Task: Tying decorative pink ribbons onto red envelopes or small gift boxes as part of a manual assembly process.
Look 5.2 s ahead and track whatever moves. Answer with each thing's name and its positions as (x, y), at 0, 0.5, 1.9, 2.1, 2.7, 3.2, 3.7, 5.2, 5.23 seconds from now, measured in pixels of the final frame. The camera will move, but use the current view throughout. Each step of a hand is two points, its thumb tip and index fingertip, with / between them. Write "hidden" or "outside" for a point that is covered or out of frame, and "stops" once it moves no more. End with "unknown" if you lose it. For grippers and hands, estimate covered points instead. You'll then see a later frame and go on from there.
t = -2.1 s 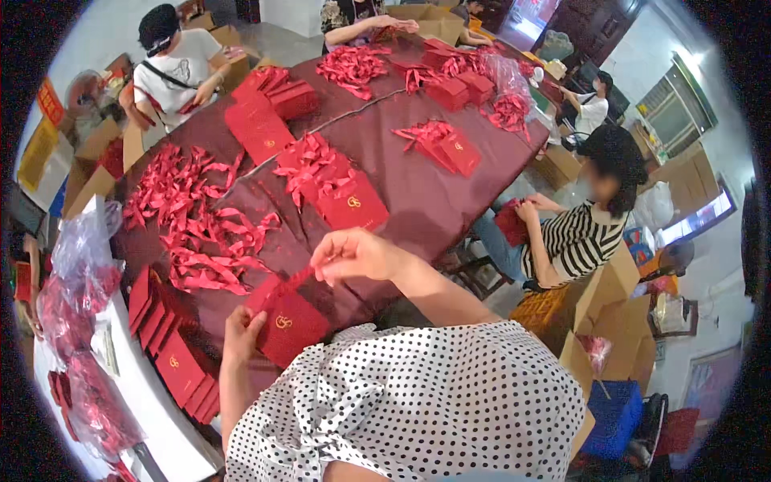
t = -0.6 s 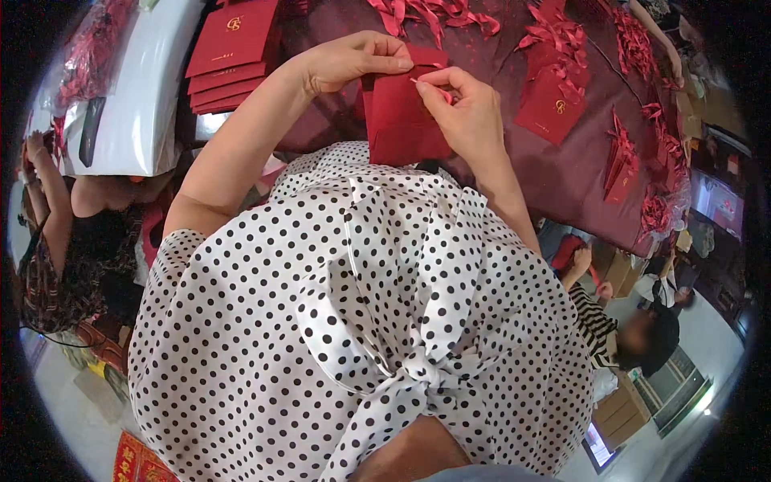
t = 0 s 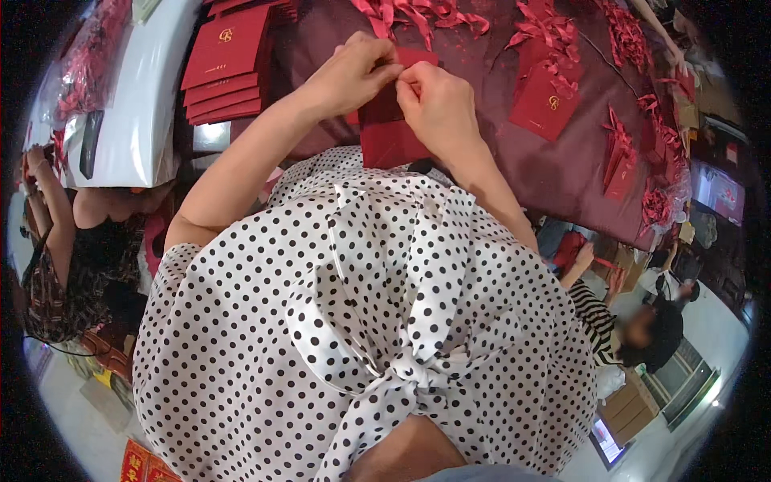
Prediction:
red paper gift bag with gold logo: (393, 125) (378, 118) (397, 124) (415, 115) (408, 114) (374, 104) stops
pink satin ribbon: (404, 77) (411, 61) (432, 77) (415, 77) (399, 47) (385, 23) hidden hidden hidden
pink satin ribbon: hidden hidden hidden hidden (488, 18) (473, 20) (451, 39) (455, 45) (457, 45)
left hand: (399, 62)/(385, 65) (368, 90)/(374, 85) (415, 76)/(425, 64) (405, 41)/(407, 70) (411, 71)/(397, 51) (383, 45)/(375, 46) (393, 55)/(387, 61) (396, 50)/(388, 59) (398, 49)/(388, 59)
right hand: (405, 83)/(410, 79) (392, 103)/(402, 91) (400, 137)/(428, 119) (432, 98)/(444, 95) (443, 55)/(398, 57) (437, 33)/(440, 25) (427, 64)/(428, 58) (395, 62)/(397, 59) (395, 62)/(396, 61)

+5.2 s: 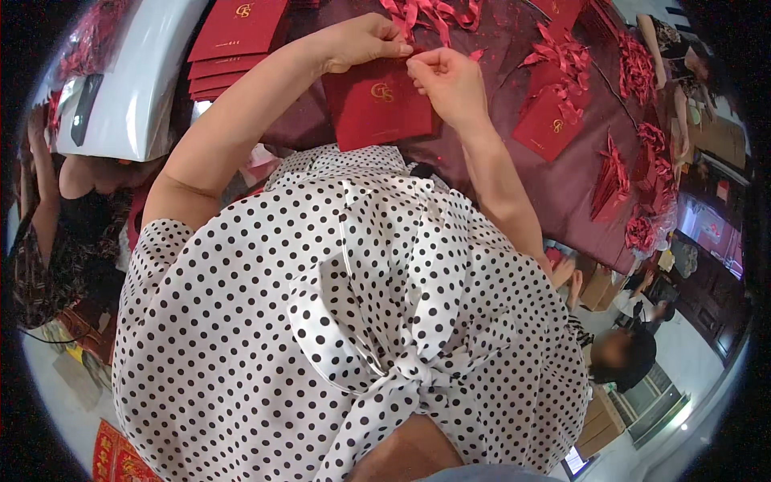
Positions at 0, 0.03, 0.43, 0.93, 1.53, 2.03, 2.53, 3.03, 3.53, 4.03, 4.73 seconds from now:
red paper gift bag with gold logo: (379, 104) (381, 103) (383, 104) (388, 108) (389, 112) (388, 104) (424, 121) (409, 122) (405, 123) (403, 126) (439, 80)
pink satin ribbon: (473, 57) (475, 57) (477, 60) (490, 65) (411, 53) (500, 106) (476, 78) (434, 78) (435, 86) (440, 62) (509, 37)
left hand: (416, 52)/(406, 59) (417, 51)/(406, 59) (401, 46)/(398, 55) (399, 70)/(401, 67) (374, 69)/(380, 59) (388, 59)/(367, 55) (388, 76)/(382, 76) (404, 76)/(401, 82) (405, 77)/(401, 83) (404, 73)/(397, 81) (479, 39)/(466, 37)
right hand: (413, 64)/(415, 61) (413, 64)/(413, 63) (407, 68)/(418, 53) (409, 89)/(423, 74) (417, 80)/(427, 69) (510, 144)/(514, 138) (456, 85)/(460, 67) (432, 89)/(429, 83) (421, 95)/(424, 89) (421, 90)/(425, 89) (475, 54)/(479, 43)

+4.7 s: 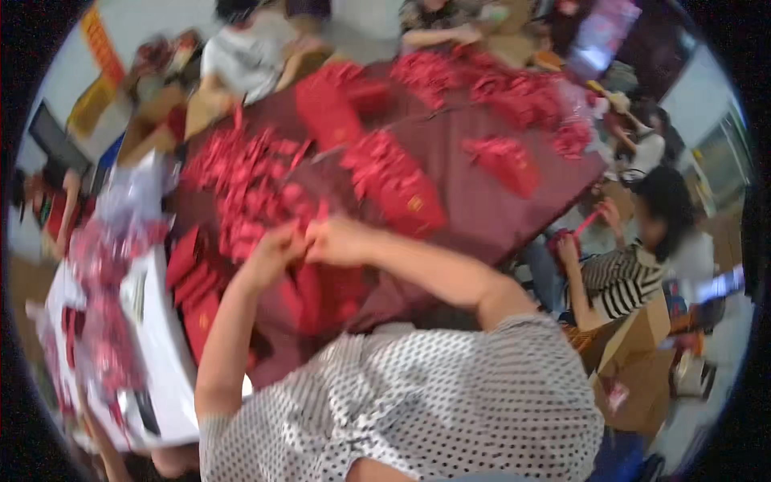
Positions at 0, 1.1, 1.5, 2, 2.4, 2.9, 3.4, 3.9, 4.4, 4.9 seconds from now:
red paper gift bag with gold logo: (316, 287) (314, 309) (320, 311) (315, 311) (324, 288) (314, 297) (367, 285) (416, 198) (409, 199) (412, 205)
red paper gift bag with gold logo: (347, 289) (347, 289) (347, 289) (347, 289) (347, 289) (347, 289) (320, 301) (319, 291) (322, 305) (331, 300)
pink satin ribbon: (316, 223) (322, 267) (322, 271) (323, 268) (308, 286) (310, 286) (361, 239) hidden hidden hidden
left hand: (308, 243)/(303, 250) (298, 270)/(303, 273) (306, 271)/(314, 275) (315, 247)/(320, 251) (298, 246)/(297, 255) (287, 252)/(290, 263) (285, 278)/(292, 279) (289, 281)/(294, 285) (283, 283)/(286, 288) (320, 305)/(300, 286)
right hand: (312, 255)/(310, 245) (330, 314)/(334, 297) (333, 314)/(338, 299) (334, 324)/(338, 311) (348, 310)/(344, 296) (340, 320)/(338, 307) (359, 271)/(370, 261) (407, 223)/(437, 190) (397, 230)/(426, 200) (345, 271)/(347, 251)

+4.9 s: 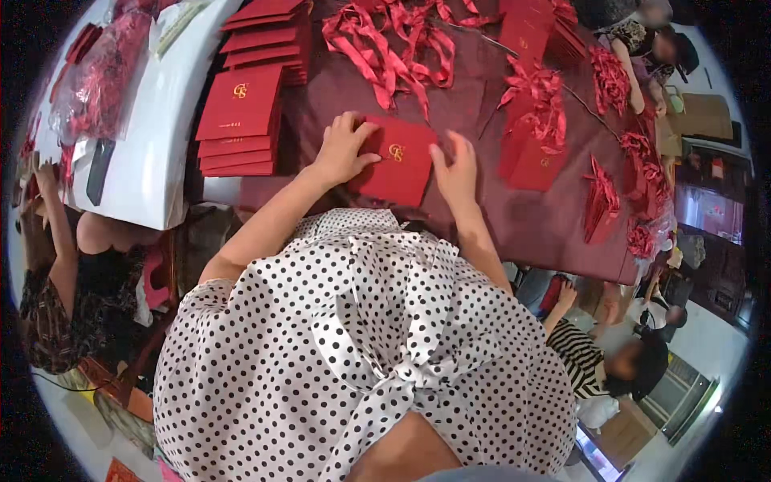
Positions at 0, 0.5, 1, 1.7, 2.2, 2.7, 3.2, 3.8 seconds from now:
red paper gift bag with gold logo: (393, 160) (397, 154) (391, 166) (387, 188) stops
pink satin ribbon: (418, 94) (426, 82) (507, 145) (425, 141) (423, 140) (424, 159) (431, 151) (417, 139)
left hand: (379, 157)/(376, 122) (390, 150)/(397, 125) (389, 153)/(384, 141) (406, 155)/(401, 155) (400, 132)/(398, 142) (411, 135)/(404, 142) stops
right hand: (433, 148)/(449, 133) (432, 108)/(437, 111) (535, 158)/(537, 142) (423, 156)/(422, 147) (427, 152)/(428, 147) (415, 155)/(420, 148) (424, 149)/(428, 144) (421, 150)/(424, 146)

